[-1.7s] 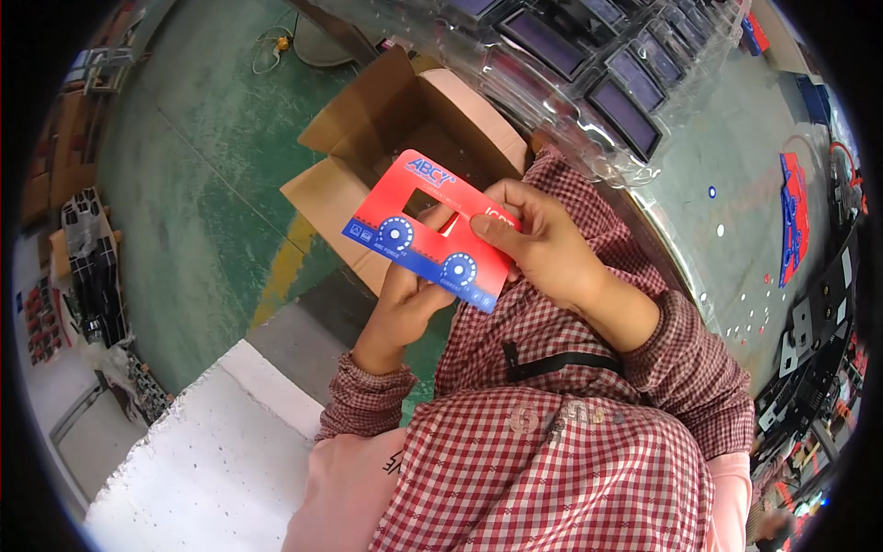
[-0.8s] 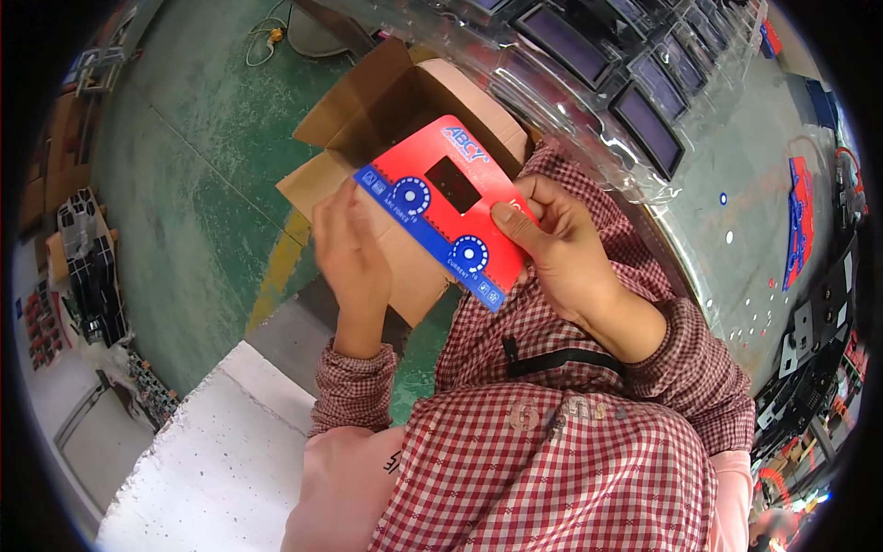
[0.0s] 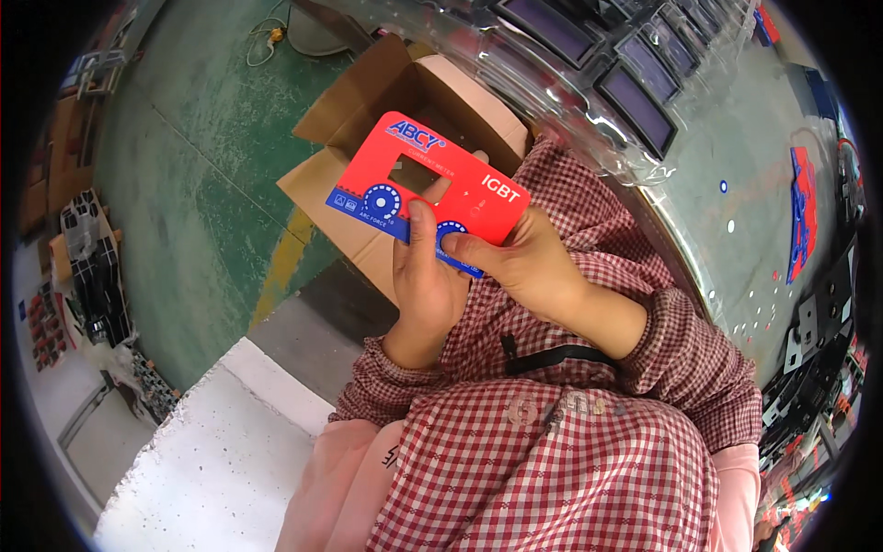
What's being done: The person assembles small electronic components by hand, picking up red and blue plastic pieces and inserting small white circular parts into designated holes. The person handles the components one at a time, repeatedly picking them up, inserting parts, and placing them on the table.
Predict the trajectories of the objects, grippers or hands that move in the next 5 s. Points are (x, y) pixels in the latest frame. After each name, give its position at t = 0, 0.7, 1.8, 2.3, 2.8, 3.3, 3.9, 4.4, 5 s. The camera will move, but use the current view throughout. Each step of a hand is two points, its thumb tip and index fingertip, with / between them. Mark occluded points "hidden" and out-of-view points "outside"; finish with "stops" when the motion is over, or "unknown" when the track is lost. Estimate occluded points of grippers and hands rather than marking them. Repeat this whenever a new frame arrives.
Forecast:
red and blue faceplate sticker: (428, 193) (417, 183) (429, 198) (440, 183) (448, 168) (382, 188) (565, 284) (761, 183) (767, 147)
left hand: (406, 208)/(453, 162) (389, 201)/(432, 150) (375, 210)/(366, 173) (379, 206)/(390, 191) (383, 199)/(396, 182) (356, 202)/(377, 169) (540, 273)/(582, 268) (767, 174)/(764, 141) (741, 148)/(718, 97)
right hand: (451, 242)/(442, 216) (447, 244)/(439, 227) (456, 245)/(445, 231) (466, 230)/(456, 223) (483, 221)/(468, 209) (510, 289)/(520, 281) (726, 272)/(772, 255) (733, 293)/(769, 280) (717, 267)/(760, 232)

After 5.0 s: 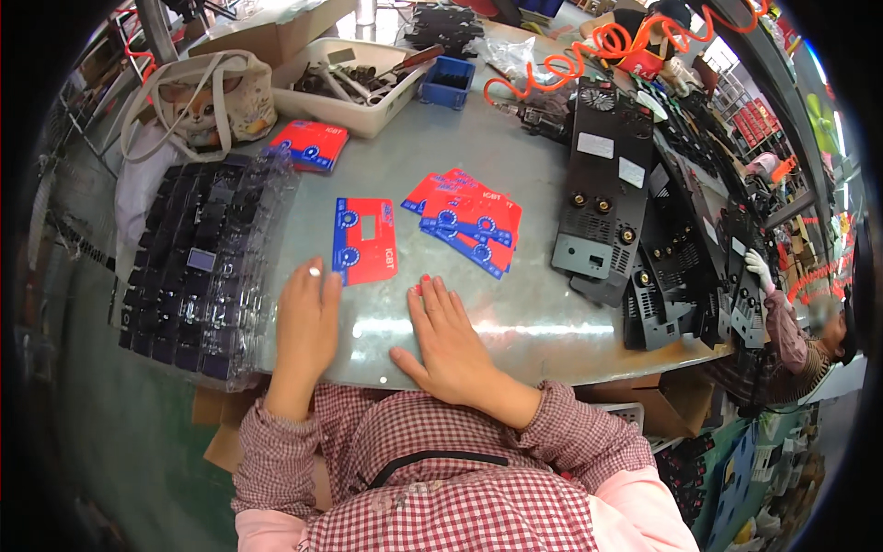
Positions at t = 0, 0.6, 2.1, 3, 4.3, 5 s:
small punched-out sticker scraps: hidden hidden (409, 343) (377, 374) hidden hidden
left hand: (335, 278)/(318, 259) (305, 337)/(318, 324) (371, 365)/(414, 364) (371, 361)/(392, 355) (272, 423)/(262, 418) (282, 419)/(291, 418)
right hand: (397, 351)/(419, 290) (378, 346)/(369, 291) (447, 298)/(432, 338) (351, 342)/(368, 382) (269, 382)/(283, 402) (260, 381)/(271, 392)

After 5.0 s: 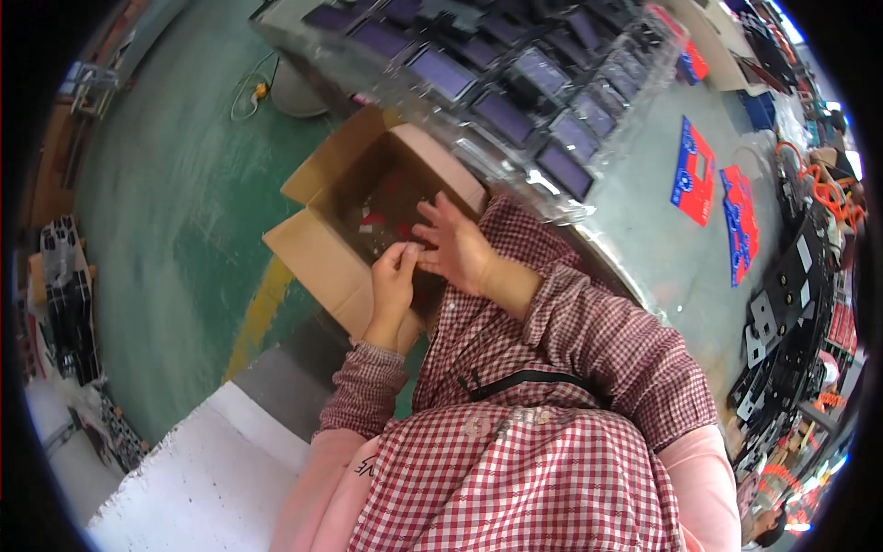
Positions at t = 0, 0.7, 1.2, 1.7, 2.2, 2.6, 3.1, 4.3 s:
left hand: (412, 245)/(420, 248) (414, 253)/(416, 239) (409, 233)/(411, 231) (421, 237)/(403, 247) (411, 244)/(401, 250) (407, 248)/(398, 251) (407, 245)/(396, 247) (672, 184)/(683, 145)
right hand: (443, 192)/(421, 208) (441, 195)/(420, 212) (434, 215)/(426, 219) outside (727, 524)/(736, 535) (706, 255)/(710, 236) (708, 267)/(718, 259) (714, 211)/(704, 186)

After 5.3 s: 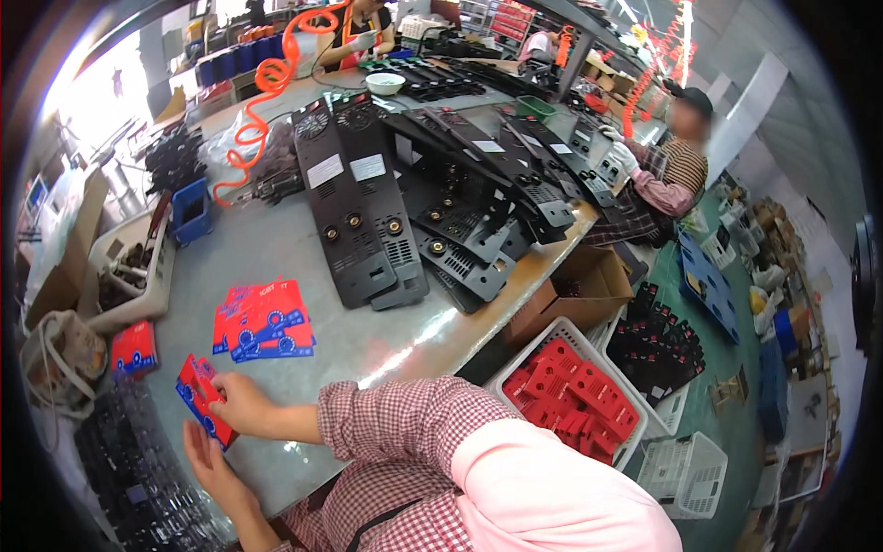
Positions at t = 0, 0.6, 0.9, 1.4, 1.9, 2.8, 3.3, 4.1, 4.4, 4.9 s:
red and blue faceplate sticker: (206, 399) (225, 455) (236, 473) (228, 494) (233, 512) (221, 519) (230, 527) (226, 530) (231, 447) (259, 330)
red and blue faceplate sticker: hidden (194, 422) (194, 422) (194, 422) (194, 422) (194, 422) (194, 422) (194, 422) (194, 422) (216, 404)
left hand: (209, 442)/(186, 422) (234, 493)/(226, 474) (219, 502)/(207, 483) (255, 508)/(246, 491) (257, 528)/(251, 511) (244, 532)/(234, 512) (257, 536)/(242, 507) (253, 533)/(242, 511) (243, 463)/(235, 438) (220, 405)/(175, 375)
right hand: (213, 406)/(212, 391) (245, 463)/(236, 452) (259, 475)/(251, 466) (257, 489)/(253, 484) (260, 512)/(256, 502) (251, 507)/(240, 500) (249, 511)/(241, 503) (250, 515)/(245, 507) (253, 414)/(255, 412) (261, 359)/(260, 358)

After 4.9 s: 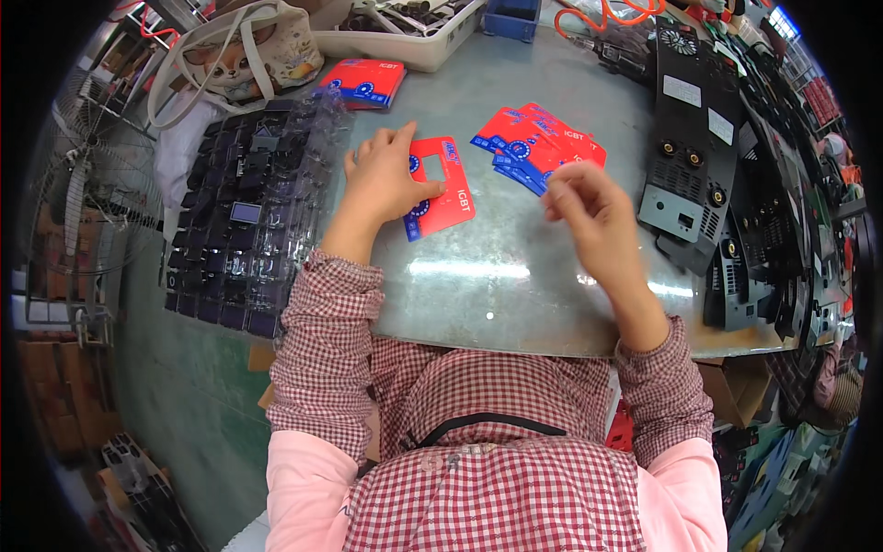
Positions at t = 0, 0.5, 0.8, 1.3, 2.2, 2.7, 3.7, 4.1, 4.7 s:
red and blue faceplate sticker: (437, 186) (430, 186) (421, 186) (436, 188) (398, 240) (363, 285) (329, 304) (336, 306) (327, 292)
left hand: (438, 190)/(408, 130) (424, 186)/(396, 142) (417, 187)/(386, 144) (424, 154)/(398, 114) (428, 271)/(424, 230) (410, 308)/(425, 268) (396, 331)/(398, 296) (406, 345)/(409, 307) (379, 328)/(375, 290)
right hand: (553, 193)/(550, 191) (357, 395)/(362, 387) (344, 384)/(340, 371) (410, 305)/(413, 292) (438, 200)/(437, 176) (419, 245)/(430, 230) (413, 314)/(415, 303) (409, 331)/(431, 316) (441, 293)/(458, 279)

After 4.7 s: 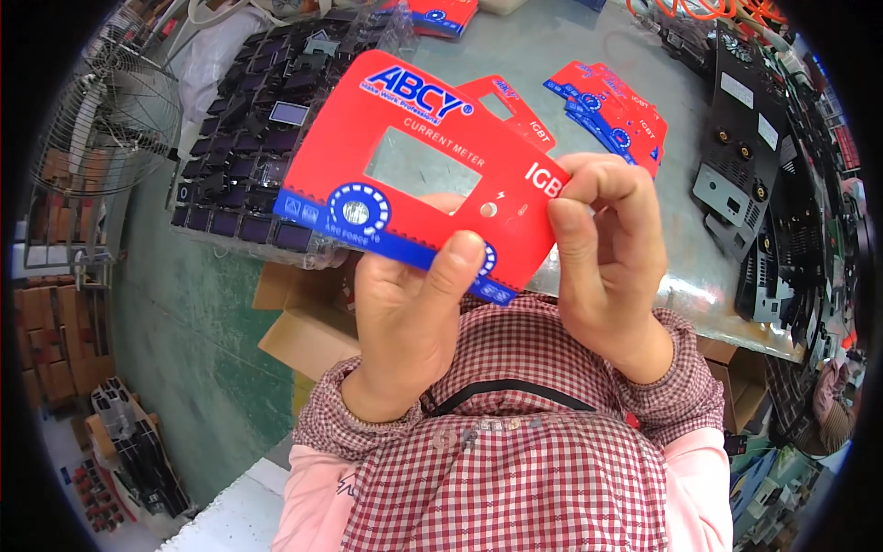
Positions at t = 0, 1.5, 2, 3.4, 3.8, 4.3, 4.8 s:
red and blue faceplate sticker: (425, 175) (490, 185) (611, 121) stops
red and blue faceplate sticker: (505, 115) (505, 115) (498, 128) (456, 164) (443, 196) (446, 196) (430, 189)
left hand: (470, 237)/(463, 195) (527, 223)/(528, 191) (505, 144)/(470, 72) (468, 194)/(478, 153) (475, 228)/(478, 188) (471, 229)/(486, 192) (464, 242)/(483, 206)
right hand: (544, 208)/(567, 193) (558, 220)/(583, 204) (666, 110)/(669, 111) (536, 181)/(562, 108) (528, 201)/(560, 123) (534, 211)/(553, 151) (515, 223)/(523, 199)

